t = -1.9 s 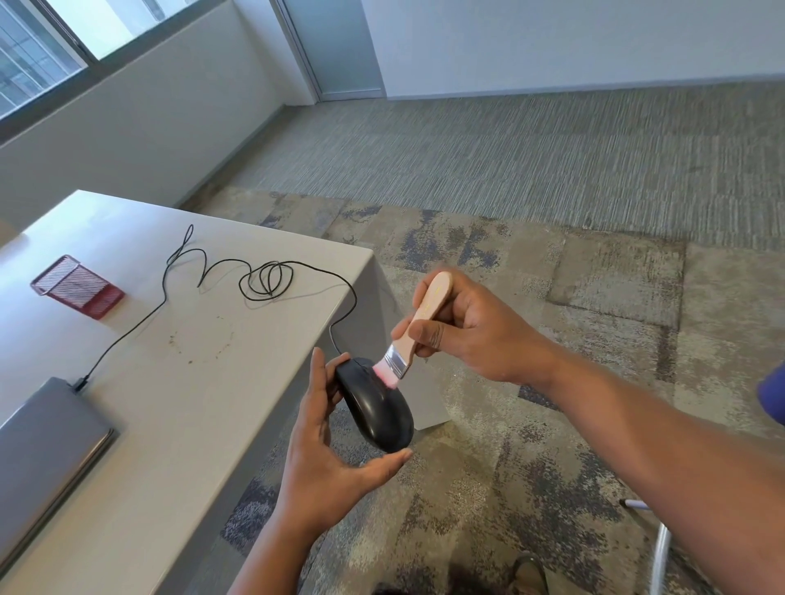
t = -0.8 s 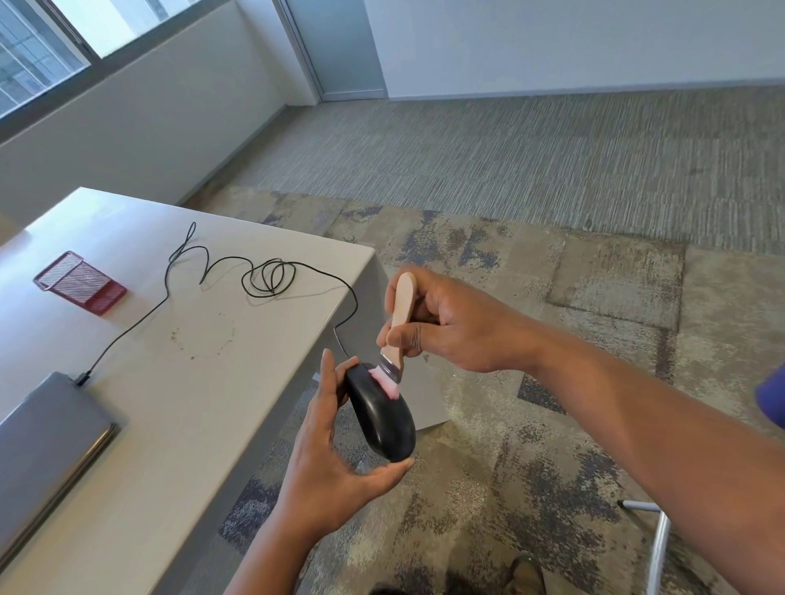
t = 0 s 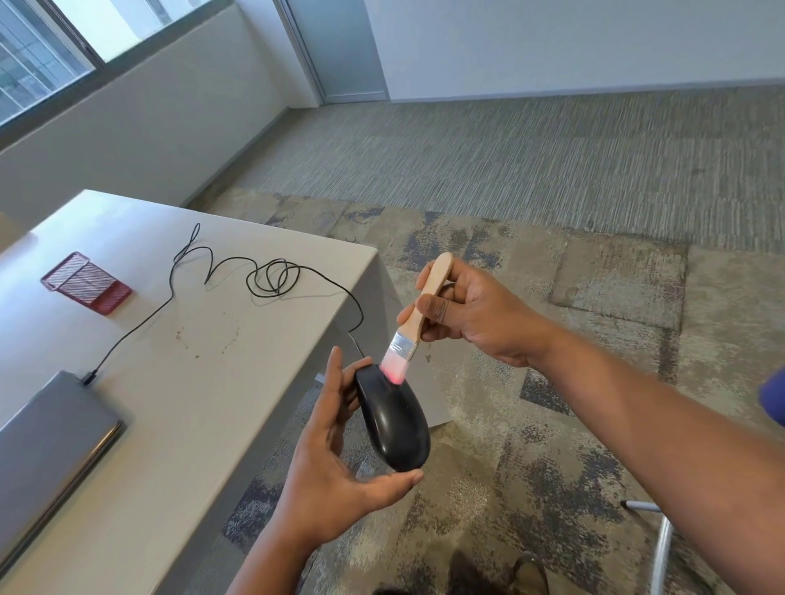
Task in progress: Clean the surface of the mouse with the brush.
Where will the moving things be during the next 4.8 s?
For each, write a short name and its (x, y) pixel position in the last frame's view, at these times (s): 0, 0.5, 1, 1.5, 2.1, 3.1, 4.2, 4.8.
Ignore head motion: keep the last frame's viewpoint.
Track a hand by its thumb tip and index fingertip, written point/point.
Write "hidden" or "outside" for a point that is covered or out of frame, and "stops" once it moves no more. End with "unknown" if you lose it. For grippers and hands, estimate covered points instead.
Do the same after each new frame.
black wired mouse: (394, 417) (393, 420) (397, 426) (395, 425) (379, 419) (386, 429) (385, 432) (393, 429)
wooden brush with pink bristles: (416, 319) (426, 308) (405, 334) (403, 320) (422, 349) (410, 368) (425, 347) (404, 337)
left hand: (421, 475)/(348, 352) (421, 481)/(347, 355) (424, 486)/(352, 359) (424, 482)/(347, 358) (414, 485)/(334, 357) (417, 493)/(341, 361) (417, 498)/(341, 367) (422, 489)/(339, 363)
right hand: (417, 298)/(422, 290) (428, 290)/(435, 284) (398, 326)/(403, 306) (395, 330)/(404, 311) (412, 340)/(417, 323) (401, 369)/(406, 350) (417, 342)/(417, 330) (407, 336)/(406, 325)

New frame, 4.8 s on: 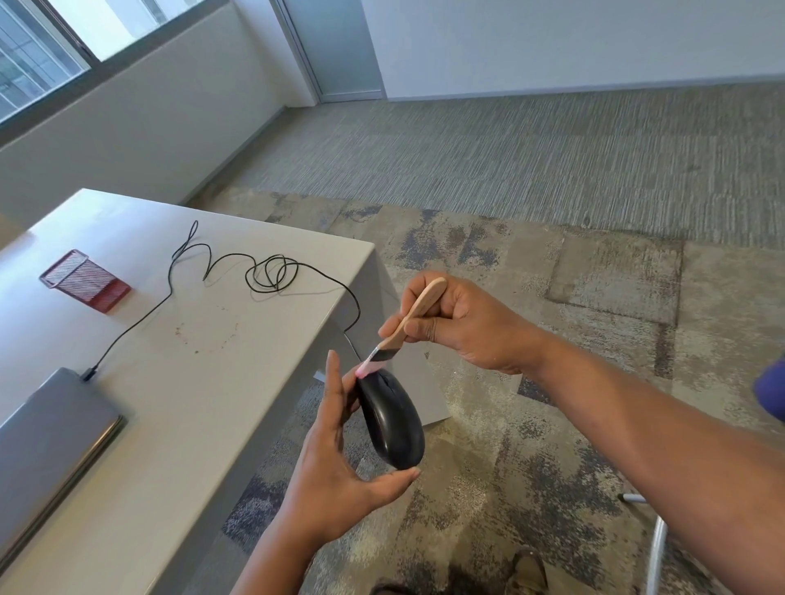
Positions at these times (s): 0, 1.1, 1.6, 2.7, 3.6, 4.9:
black wired mouse: (391, 418) (378, 409) (383, 404) (366, 395) (356, 387) (372, 402)
wooden brush with pink bristles: (401, 328) (422, 333) (411, 335) (420, 353) (413, 370) (412, 333)
left hand: (420, 476)/(338, 354) (410, 466)/(332, 348) (413, 466)/(336, 346) (405, 455)/(322, 344) (394, 444)/(313, 345) (407, 462)/(328, 346)
right hand: (404, 326)/(403, 315) (429, 319)/(433, 308) (420, 327)/(422, 324) (429, 337)/(437, 326) (424, 355)/(424, 341) (422, 323)/(426, 316)

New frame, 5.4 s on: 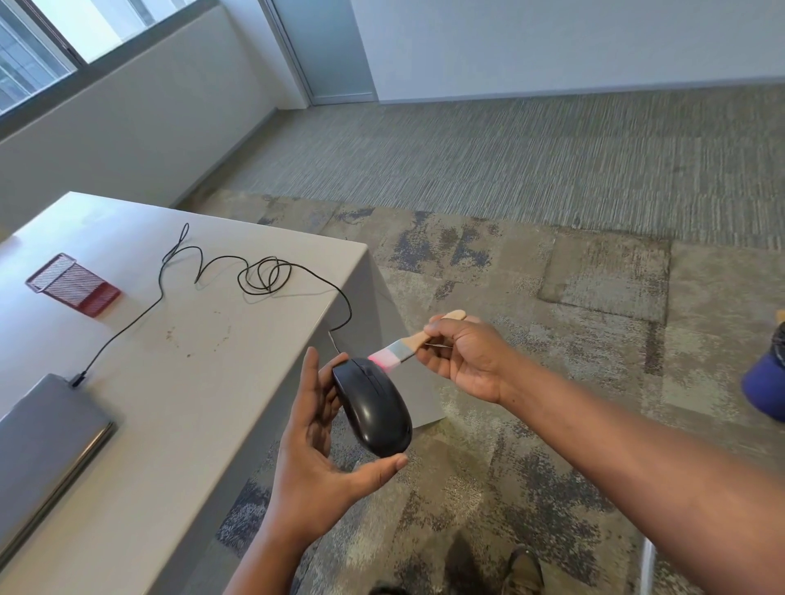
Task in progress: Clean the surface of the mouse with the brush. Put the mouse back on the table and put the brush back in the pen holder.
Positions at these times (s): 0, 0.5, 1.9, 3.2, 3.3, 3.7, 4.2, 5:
black wired mouse: (373, 406) (379, 405) (363, 399) (341, 375) (339, 371) (310, 335) (270, 305) (253, 279)
wooden brush with pink bristles: (417, 340) (385, 328) (423, 341) (414, 342) (422, 338) (381, 329) (301, 294) (246, 266)
left hand: (407, 467)/(327, 348) (412, 466)/(325, 344) (397, 454)/(313, 341) (373, 422)/(284, 329) (370, 414)/(282, 325) (345, 372)/(245, 300) (294, 324)/(201, 284) (189, 283)/(196, 260)
right hand: (423, 332)/(431, 325) (390, 315)/(402, 298) (426, 325)/(434, 310) (411, 324)/(412, 312) (410, 320)/(406, 312) (341, 315)/(346, 320) (257, 326)/(286, 299) (234, 297)/(251, 274)

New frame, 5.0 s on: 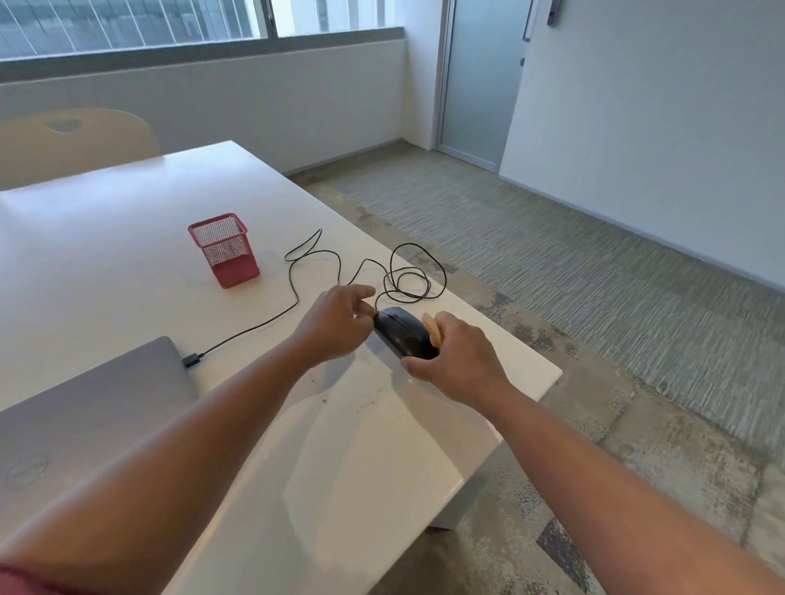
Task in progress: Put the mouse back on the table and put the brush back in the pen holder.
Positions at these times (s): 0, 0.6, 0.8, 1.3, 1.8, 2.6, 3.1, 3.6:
wooden brush with pink bristles: (438, 337) (428, 335) (428, 335) (417, 291) (254, 207) (218, 231) (221, 241) (223, 244)
left hand: (358, 317)/(367, 291) (346, 319)/(363, 298) (350, 320)/(363, 299) (323, 304)/(334, 279) (229, 261)/(152, 210) (226, 269)/(201, 231) stops
right hand: (406, 363)/(438, 349) (400, 359)/(433, 345) (398, 358)/(431, 345) (399, 269)/(405, 300) (262, 179)/(254, 189) (223, 220)/(218, 220) (223, 232)/(214, 234) (234, 241)/(216, 234)

